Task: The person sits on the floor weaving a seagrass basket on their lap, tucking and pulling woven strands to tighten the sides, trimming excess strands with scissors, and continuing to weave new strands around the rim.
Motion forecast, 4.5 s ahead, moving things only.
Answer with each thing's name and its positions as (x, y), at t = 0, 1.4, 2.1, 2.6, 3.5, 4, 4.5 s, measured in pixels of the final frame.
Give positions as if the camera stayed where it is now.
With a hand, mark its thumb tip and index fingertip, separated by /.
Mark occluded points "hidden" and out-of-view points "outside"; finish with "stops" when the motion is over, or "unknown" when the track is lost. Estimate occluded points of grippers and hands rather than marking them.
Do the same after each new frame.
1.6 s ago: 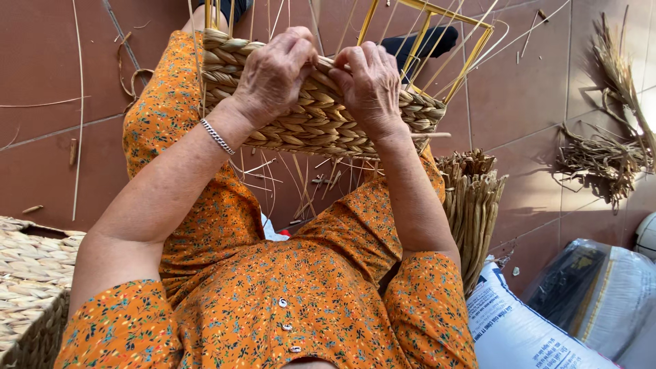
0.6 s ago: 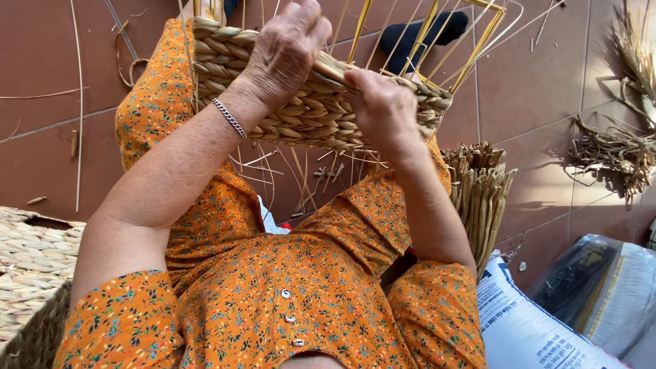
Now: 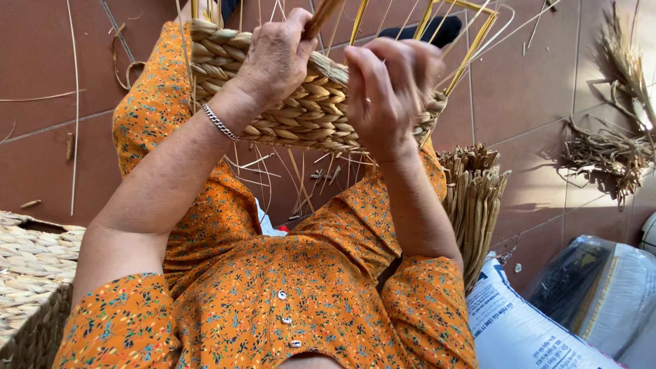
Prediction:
left hand: (314, 40)/(310, 35) (308, 39)/(303, 26) (308, 77)/(320, 61) (326, 38)/(319, 31) (323, 42)/(325, 45) (228, 34)/(234, 26) (184, 7)/(177, 21)
right hand: (354, 50)/(357, 40) (324, 70)/(344, 72) (336, 111)/(349, 99) (405, 17)/(412, 10) (329, 13)/(316, 9) (364, 54)/(364, 45) (369, 63)/(373, 62)

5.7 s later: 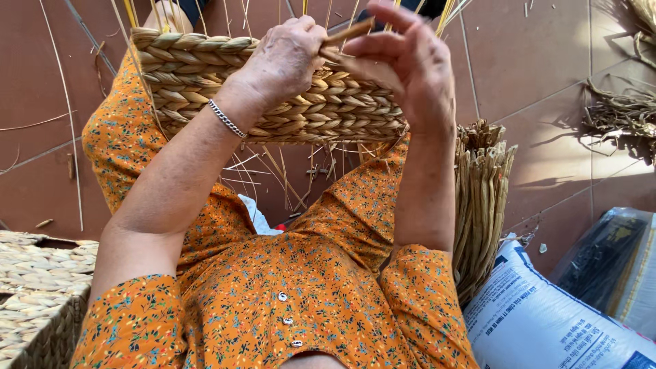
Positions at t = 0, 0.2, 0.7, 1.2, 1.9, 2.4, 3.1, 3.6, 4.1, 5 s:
woven seagrass basket with yellow frame: (282, 94) (278, 93) (280, 88) (278, 88) (271, 91) (271, 93) (269, 89) (264, 95) (268, 104) (265, 95)
left hand: (318, 60)/(318, 49) (321, 40)/(315, 32) (323, 35)/(325, 27) (325, 48)/(319, 42) (323, 30)/outside (320, 61)/(332, 48) (336, 46)/(338, 41) (325, 33)/(320, 33) (301, 47)/(294, 59) (287, 41)/(289, 31)
right hand: (399, 38)/(377, 16) (366, 14)/(353, 0) (333, 48)/(334, 38) (330, 44)/(351, 40) (347, 72)/(363, 60) (347, 53)/(357, 40) (347, 36)/(356, 32) (339, 55)/(359, 68) (444, 130)/(442, 140) (465, 179)/(468, 176)

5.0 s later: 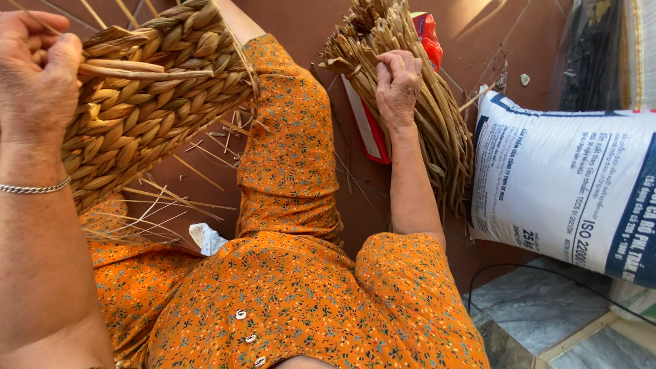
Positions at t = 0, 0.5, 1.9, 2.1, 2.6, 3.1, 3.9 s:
woven seagrass basket with yellow frame: (108, 113) (92, 117) (91, 113) (98, 112) (90, 110) (88, 114) (108, 109)
long thin seagrass strand: (410, 103) (307, 25) (301, 8) (311, 11) (305, 32) (310, 41) (265, 52)
left hand: (71, 42)/(63, 28) (94, 33)/(89, 37) (140, 28)/(137, 11) (134, 14)/(126, 4) outside (126, 11)/outside outside
right hand: (377, 55)/(376, 49) (145, 5)/(164, 3) (159, 22)/(153, 7) outside outside outside outside

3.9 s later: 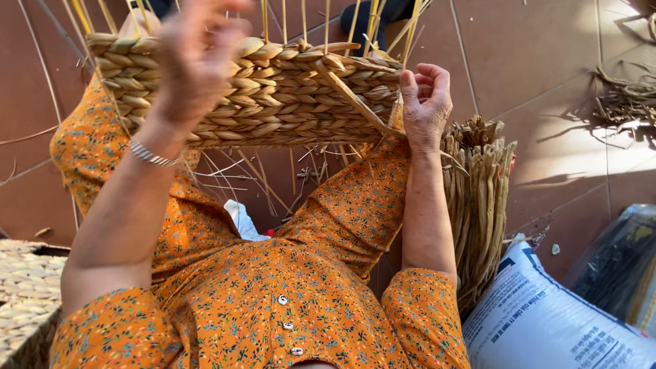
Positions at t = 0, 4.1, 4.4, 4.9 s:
long thick seagrass strand: hidden (485, 214) (495, 199) (516, 207)
right hand: (402, 69)/(414, 68) (486, 180)/(504, 178) (491, 157)/(510, 167) (545, 152)/(543, 145)

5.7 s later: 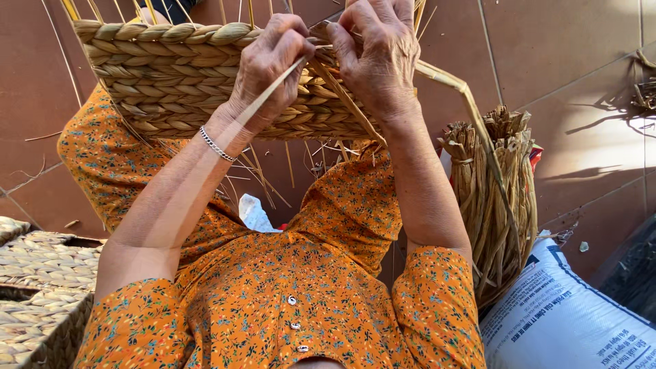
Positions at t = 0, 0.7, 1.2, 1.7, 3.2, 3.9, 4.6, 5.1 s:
long thin seagrass strand: (359, 115) (340, 101) (353, 86) (400, 76) (416, 128) (486, 203) (488, 207) (484, 212)
long thick seagrass strand: (474, 108) (465, 117) (459, 140) (501, 177) (534, 38) (505, 59) (486, 119) (460, 138)
left hand: (312, 49)/(304, 48) (320, 32)/(317, 21) (332, 21)/(339, 12) (348, 57)/(342, 39) (356, 21)/(346, 28) (335, 40)/(331, 34) (343, 29)/(337, 25) (349, 23)/outside
right hand: (337, 30)/(350, 32) (329, 50)/(346, 49) (365, 98)/(372, 91) (395, 38)/(428, 35) (439, 14)/outside (350, 38)/(377, 16) (373, 38)/(389, 42) (371, 82)/(397, 75)

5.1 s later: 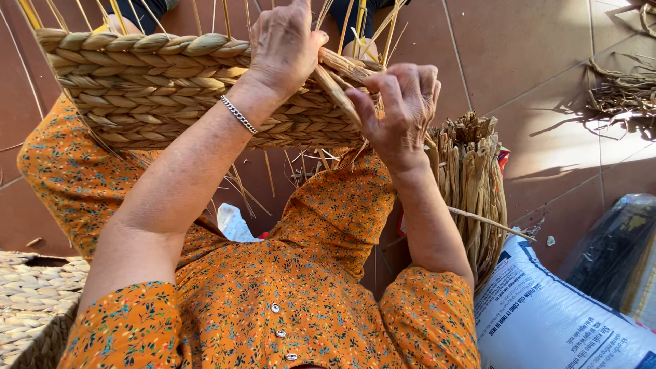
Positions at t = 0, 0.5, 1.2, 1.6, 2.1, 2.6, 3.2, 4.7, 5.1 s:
long thin seagrass strand: (456, 212) (465, 213) (436, 111) (443, 149) (165, 53) (370, 123) (383, 129) (423, 81) (409, 106)
long thick seagrass strand: (430, 144) (437, 132) (444, 46) (430, 53) (436, 42) (437, 145) (511, 105) (478, 108) (501, 97)
left hand: (323, 33)/outside (318, 53)/(333, 39) (325, 25)/(319, 14) (333, 26)/(318, 10) (338, 49)/(341, 29) (335, 52)/(329, 47) (341, 36)/(334, 1) (354, 34)/(361, 26) (348, 53)/(342, 55)
right hand: (346, 90)/(371, 84) (359, 91)/(362, 88) (359, 21)/outside (342, 55)/(343, 52) (310, 39)/outside (350, 43)/(381, 45) (402, 76)/(427, 76) (429, 39)/(444, 35) (355, 40)/(392, 37)

